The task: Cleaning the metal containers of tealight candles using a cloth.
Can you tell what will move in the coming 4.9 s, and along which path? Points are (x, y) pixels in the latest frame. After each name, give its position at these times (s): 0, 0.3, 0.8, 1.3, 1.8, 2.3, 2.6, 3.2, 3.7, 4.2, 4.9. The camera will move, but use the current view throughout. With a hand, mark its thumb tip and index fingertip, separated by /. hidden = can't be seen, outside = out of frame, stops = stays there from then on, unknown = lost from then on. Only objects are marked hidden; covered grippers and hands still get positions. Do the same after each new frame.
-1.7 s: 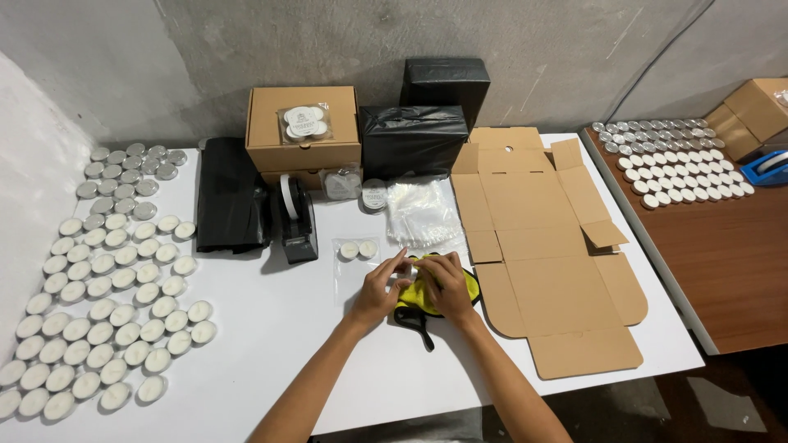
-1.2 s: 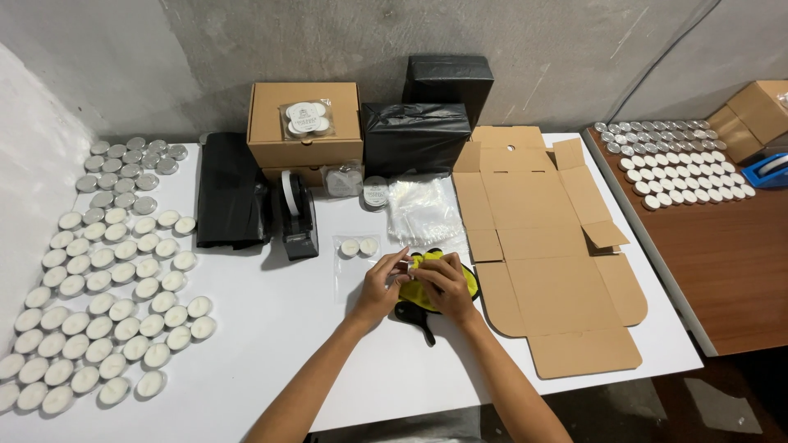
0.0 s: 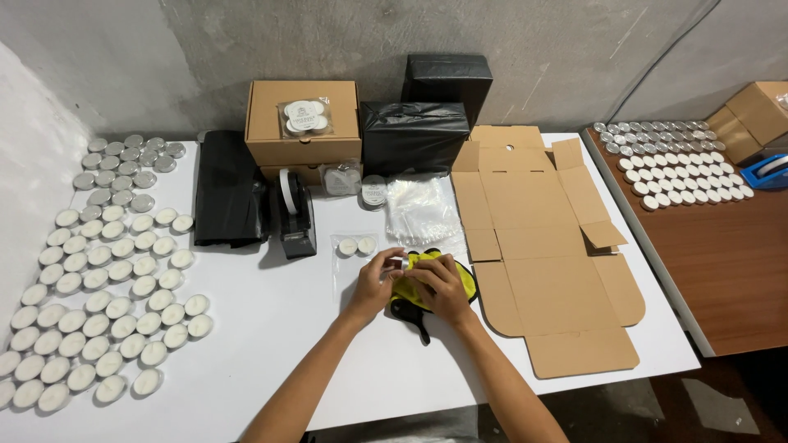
right hand: (410, 271)/(407, 273) (404, 272)/(407, 273) (418, 262)/(413, 259) (414, 266)/(417, 258) (417, 264)/(425, 260) (408, 272)/(408, 266) (415, 270)/(404, 259) (418, 268)/(408, 270) (411, 270)/(412, 265) (422, 260)/(422, 256) (407, 275)/(411, 256)

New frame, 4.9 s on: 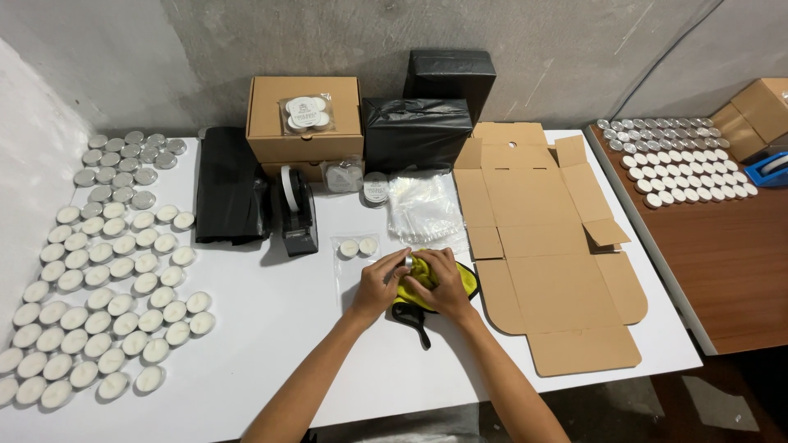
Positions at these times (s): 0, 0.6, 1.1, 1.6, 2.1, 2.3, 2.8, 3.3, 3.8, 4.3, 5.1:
tealight candle in metal cup: (408, 262) (412, 265) (411, 269) (405, 260) (411, 269) (404, 268) (396, 265) (406, 265) (392, 279) (370, 284) (358, 278)
small clear plastic bag of tealights: (357, 263) (357, 263) (357, 263) (357, 263) (357, 263) (357, 263) (357, 263) (364, 266) (355, 256) (351, 247) (350, 247)
left hand: (408, 265)/(412, 246) (411, 271)/(413, 249) (412, 276)/(415, 254) (407, 266)/(405, 248) (413, 273)/(417, 257) (406, 274)/(410, 256) (397, 270)/(391, 235) (366, 265)/(363, 250) (368, 293)/(358, 279) (355, 275)/(350, 274) (353, 265)/(347, 268)
right hand: (409, 273)/(413, 254) (423, 261)/(415, 254) (427, 263)/(417, 264) (415, 272)/(408, 275) (425, 261)/(417, 258) (425, 261)/(412, 259) (403, 276)/(398, 249) (410, 273)/(408, 252) (395, 285)/(392, 266) (382, 290)/(372, 277) (366, 284)/(365, 278)

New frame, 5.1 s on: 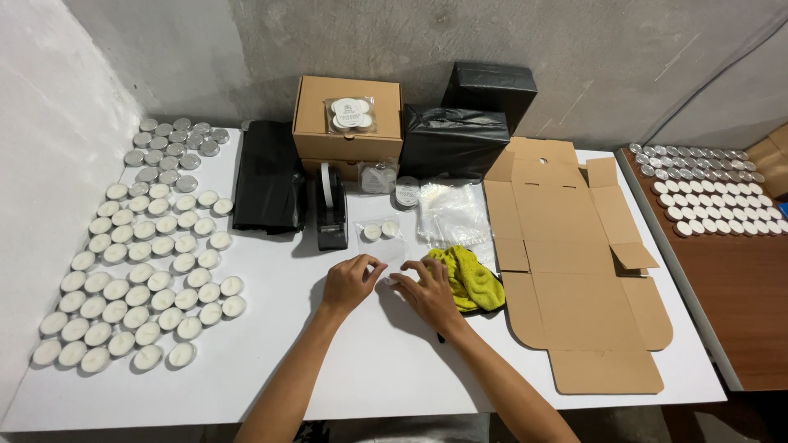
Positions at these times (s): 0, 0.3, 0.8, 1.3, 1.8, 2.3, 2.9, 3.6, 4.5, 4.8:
yellow cloth with black trim: (465, 279) (465, 279) (465, 279) (465, 279) (465, 279) (465, 279) (465, 279) (459, 289) stops
tealight candle in metal cup: (394, 276) (397, 265) (392, 249) stops
tealight candle in metal cup: (232, 285) (232, 285) (232, 285) (232, 285) (232, 285) (232, 285) (238, 280) (249, 279) (443, 258) (444, 268)
left hand: (383, 264)/(377, 267) (386, 275)/(382, 272) (382, 271)/(382, 268) (381, 274)/(378, 262) (387, 282)/(383, 265) (347, 266)/(343, 252) (241, 283)/(233, 276) (253, 288)/(249, 265) (446, 266)/(447, 247) (446, 274)/(448, 251)
right hand: (395, 284)/(394, 278) (398, 279)/(397, 272) (396, 282)/(401, 272) (394, 286)/(396, 263) (398, 284)/(403, 271) (397, 284)/(397, 268) (398, 285)/(397, 269) (438, 264)/(435, 252) (451, 271)/(450, 262) (455, 263)/(462, 255)

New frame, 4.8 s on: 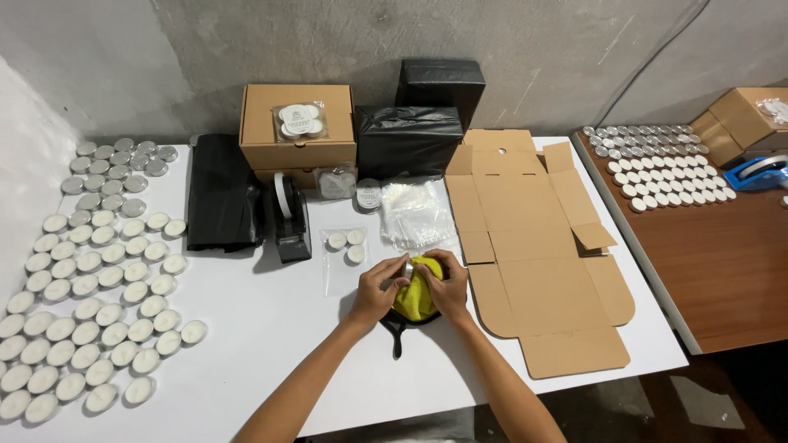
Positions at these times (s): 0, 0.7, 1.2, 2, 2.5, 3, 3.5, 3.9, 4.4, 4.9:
tealight candle in metal cup: (408, 269) (404, 273) (404, 274) (399, 269) (398, 268) (409, 278) (404, 273) (401, 276) (399, 275) (391, 264)
left hand: (410, 275)/(410, 252) (405, 276)/(409, 261) (407, 278)/(407, 264) (401, 274)/(402, 258) (399, 271)/(402, 258) (410, 284)/(410, 263) (406, 280)/(405, 260) (405, 281)/(404, 263) (398, 277)/(400, 260) (390, 268)/(391, 253)
right hand: (419, 262)/(426, 254) (418, 267)/(406, 260) (417, 264)/(405, 259) (405, 281)/(401, 280) (407, 277)/(408, 263) (417, 268)/(414, 260) (415, 269)/(411, 255) (413, 267)/(403, 262) (406, 270)/(399, 264) (400, 279)/(398, 273)

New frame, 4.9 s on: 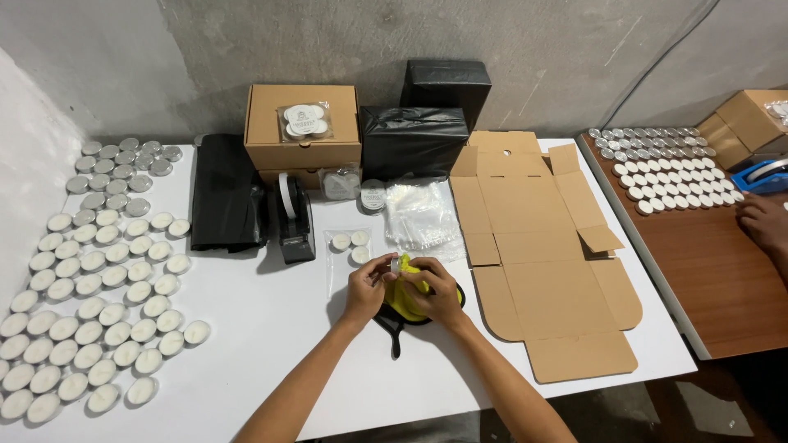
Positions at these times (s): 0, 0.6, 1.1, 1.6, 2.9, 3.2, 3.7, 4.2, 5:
tealight candle in metal cup: (395, 265) (405, 278) (408, 276) (395, 265) (402, 272) (404, 273) (405, 274) (402, 268) (408, 275)
left hand: (394, 269)/(395, 253) (408, 280)/(408, 264) (409, 282)/(407, 256) (398, 270)/(396, 255) (404, 275)/(407, 259) (406, 277)/(408, 259) (406, 277)/(407, 262) (404, 273)/(406, 259) (408, 278)/(410, 260)
right hand: (405, 280)/(403, 274) (421, 267)/(413, 266) (420, 264)/(413, 262) (415, 280)/(401, 267) (420, 271)/(407, 266) (416, 270)/(408, 264) (420, 273)/(411, 275) (410, 274)/(413, 265) (418, 268)/(409, 261)

